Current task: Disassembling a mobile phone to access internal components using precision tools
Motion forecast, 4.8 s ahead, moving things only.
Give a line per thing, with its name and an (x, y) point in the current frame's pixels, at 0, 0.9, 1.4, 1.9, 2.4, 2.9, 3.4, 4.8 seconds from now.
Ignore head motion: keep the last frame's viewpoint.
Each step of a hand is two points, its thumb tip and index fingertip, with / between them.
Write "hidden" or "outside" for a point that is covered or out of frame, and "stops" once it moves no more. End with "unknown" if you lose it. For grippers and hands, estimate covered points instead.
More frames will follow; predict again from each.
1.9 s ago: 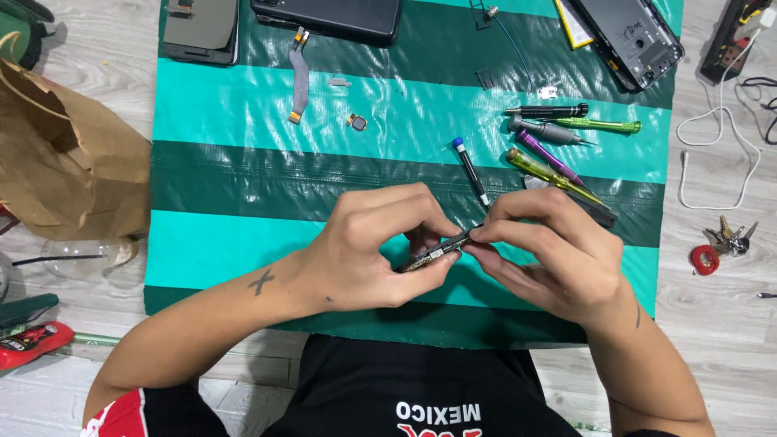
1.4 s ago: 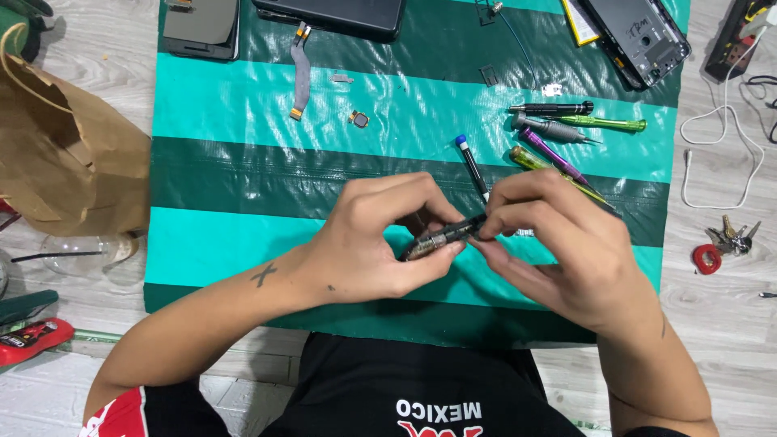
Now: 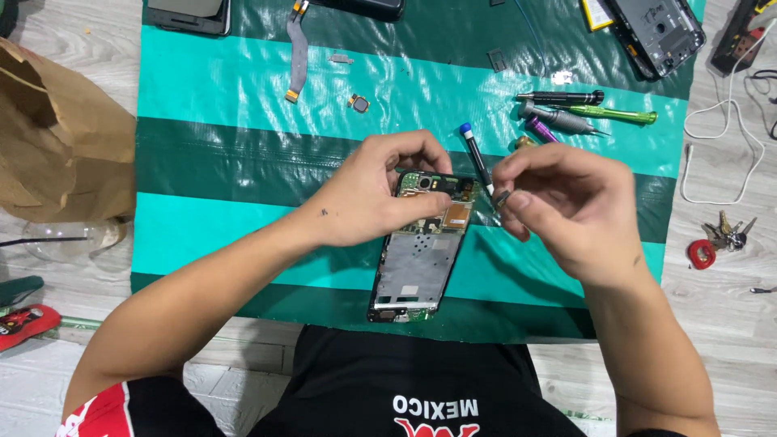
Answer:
opened phone chassis with circuit board: (420, 246) (417, 263) (420, 260) (440, 263) (446, 264) (453, 280) (441, 238) (412, 229)
small gray phone module: (501, 199) (478, 179) (465, 167) stops
small black module with gold flex connector: (466, 188) (458, 202) (469, 219) hidden hidden hidden hidden (496, 209)
small black plastic bracket: (446, 186) (433, 200) hidden hidden hidden hidden hidden (417, 171)
left hand: (452, 200)/(446, 183) (440, 216)/(435, 198) (448, 242)/(442, 220) (447, 264)/(450, 256) (461, 279)/(465, 248) (490, 316)/(472, 254) (452, 262)/(450, 217) (423, 187)/(424, 151)
right hand: (509, 194)/(504, 178) (469, 168)/(464, 157) (471, 232)/(480, 211) (485, 257)/(497, 246) (493, 279)/(499, 269) (520, 286)/(497, 281) (488, 231)/(482, 222) (509, 226)/(508, 218)

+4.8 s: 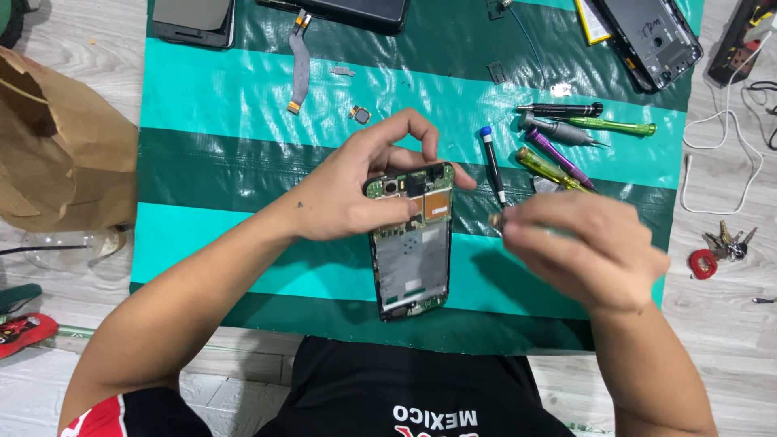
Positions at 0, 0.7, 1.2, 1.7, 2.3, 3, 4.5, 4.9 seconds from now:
opened phone chassis with circuit board: (412, 240) (397, 219) (402, 227) (404, 226) (414, 252) (410, 273) stops
black screwdriver with blue cap: (494, 166) (494, 166) (494, 166) (494, 166) (480, 159) (485, 189) (477, 209) (474, 209)
small black module with gold flex connector: (495, 221) hidden hidden hidden (459, 93) stops
small black plastic bracket: (416, 183) (404, 159) (409, 170) (412, 169) (428, 196) (428, 218) hidden (423, 203)
left hand: (423, 198)/(424, 164) (401, 172)/(412, 147) (403, 196)/(416, 159) (414, 189)/(417, 161) (421, 204)/(421, 186) (425, 212)/(415, 206) (426, 207)/(419, 212) (423, 197)/(421, 202)
right hand: (509, 238)/(508, 230) (465, 182)/(469, 179) (489, 183)/(487, 171) (482, 108)/(478, 103) (484, 179)/(487, 131) (484, 199)/(492, 189) (466, 223)/(456, 217) (463, 223)/(456, 217)

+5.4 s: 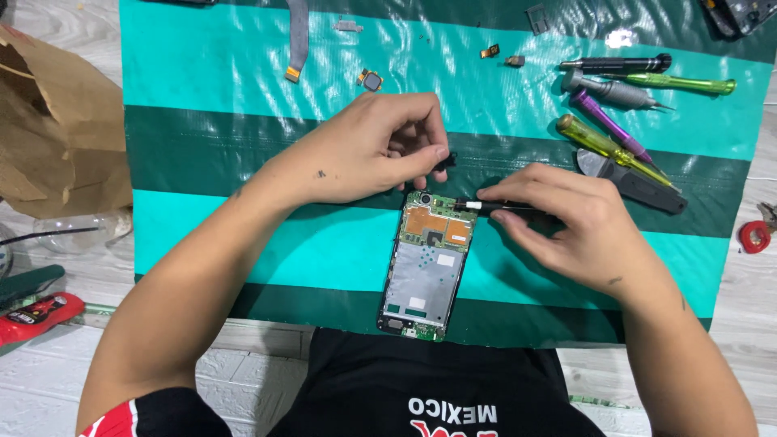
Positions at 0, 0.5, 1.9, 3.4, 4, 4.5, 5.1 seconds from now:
opened phone chassis with circuit board: (427, 266) (427, 266) (432, 232) (455, 233) (452, 233) (437, 235) (437, 235)
black screwdriver with blue cap: (510, 206) (509, 209) (527, 203) (448, 177) (451, 171) (440, 174) hidden
small black plastic bracket: (446, 161) (485, 69) stops
left hand: (447, 153)/(437, 157) (467, 113)/(485, 68) (416, 233)/(455, 149) (425, 236)/(457, 150) (423, 237)/(455, 149) (432, 206)/(484, 125) (444, 201)/(480, 184)
right hand: (492, 214)/(480, 194) (492, 215)/(479, 200) (508, 210)/(504, 204) (434, 185)/(443, 179) (434, 179)/(441, 173) (419, 192)/(433, 179) (436, 184)/(448, 179)

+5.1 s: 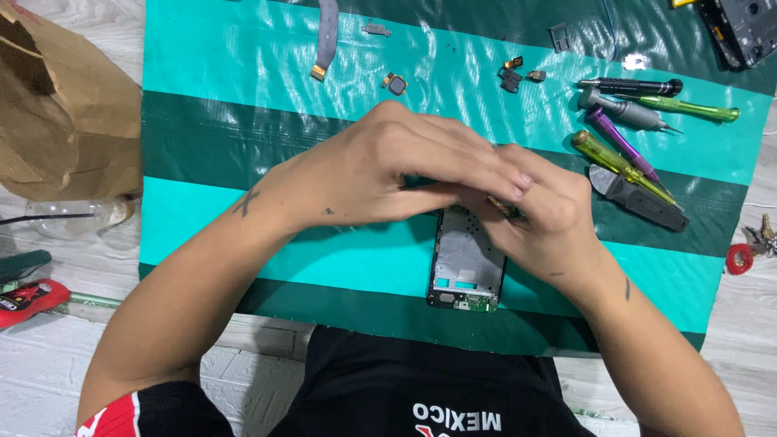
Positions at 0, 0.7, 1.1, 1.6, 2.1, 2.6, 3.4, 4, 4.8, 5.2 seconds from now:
black screwdriver with blue cap: hidden hidden hidden (488, 187) (470, 177) (489, 167) (496, 175) (494, 178) (486, 194) (482, 201)
left hand: (479, 204)/(521, 190) (484, 204)/(520, 187) (481, 205)/(521, 190) (480, 197)/(511, 188) (512, 218)/(475, 163) (484, 189)/(493, 132) (435, 185)/(439, 186) (431, 185)/(433, 188) (435, 190)/(419, 190) (445, 210)/(430, 186)
right hand: (463, 189)/(475, 184) (462, 187)/(486, 191) (466, 184)/(484, 187) (471, 180)/(487, 192) (451, 193)/(466, 181) (471, 183)/(467, 166) (487, 169)/(480, 176) (480, 175)/(475, 178) (474, 198)/(458, 177) (479, 203)/(463, 186)

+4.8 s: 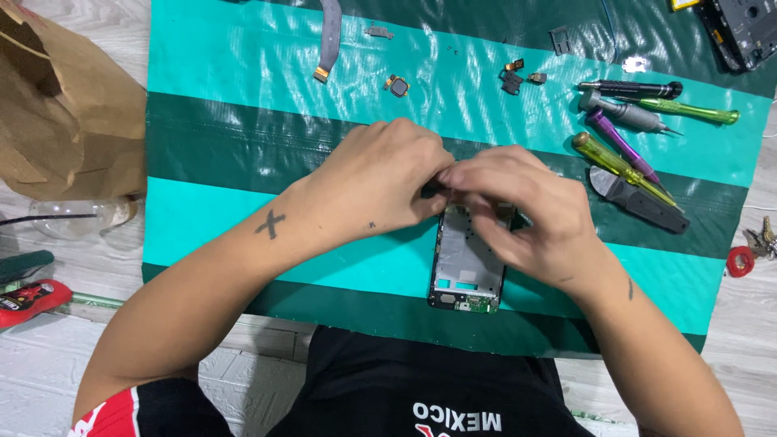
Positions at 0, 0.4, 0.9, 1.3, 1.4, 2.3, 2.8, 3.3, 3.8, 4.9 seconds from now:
black screwdriver with blue cap: (486, 194) (482, 201) (498, 168) (503, 168) (501, 167) (477, 166) (481, 157) (475, 154) (474, 159) hidden
left hand: (436, 190)/(420, 191) (446, 211)/(431, 186) (407, 148)/(406, 141) (393, 131)/(416, 114) (411, 123)/(412, 114) (442, 178)/(436, 166) (447, 179)/(435, 166) (446, 172)/(470, 123) (452, 163)/(490, 128) (495, 180)/(526, 58)
right hand: (474, 198)/(459, 177) (479, 203)/(463, 186) (495, 163)/(509, 168) (487, 160)/(503, 157) (486, 159)/(502, 156) (470, 167)/(489, 154) (475, 151)/(481, 128) (481, 157)/(471, 127) (465, 163)/(470, 137) (465, 168)/(469, 146)

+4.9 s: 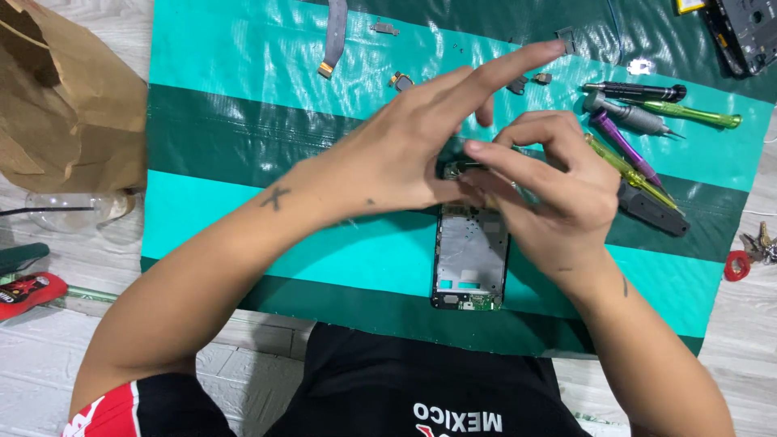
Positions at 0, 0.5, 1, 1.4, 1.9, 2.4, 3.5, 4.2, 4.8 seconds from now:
black screwdriver with blue cap: hidden (485, 159) (486, 159) (506, 155) (542, 148) (547, 152) (565, 156) (556, 149) (541, 149)
left hand: (501, 180)/(537, 56) (436, 169)/(428, 168) (443, 172)/(431, 165) (453, 172)/(442, 159) (445, 160)/(436, 153) (447, 169)/(456, 151) (439, 145)/(448, 154) (432, 147)/(448, 160) (447, 156)/(452, 162)
right hand: (470, 167)/(476, 145) (493, 157)/(490, 132) (470, 177)/(488, 130) (519, 153)/(522, 117) (560, 147)/(572, 116) (558, 137)/(564, 105) (578, 134)/(568, 105) (559, 139)/(545, 115) (537, 146)/(524, 127)

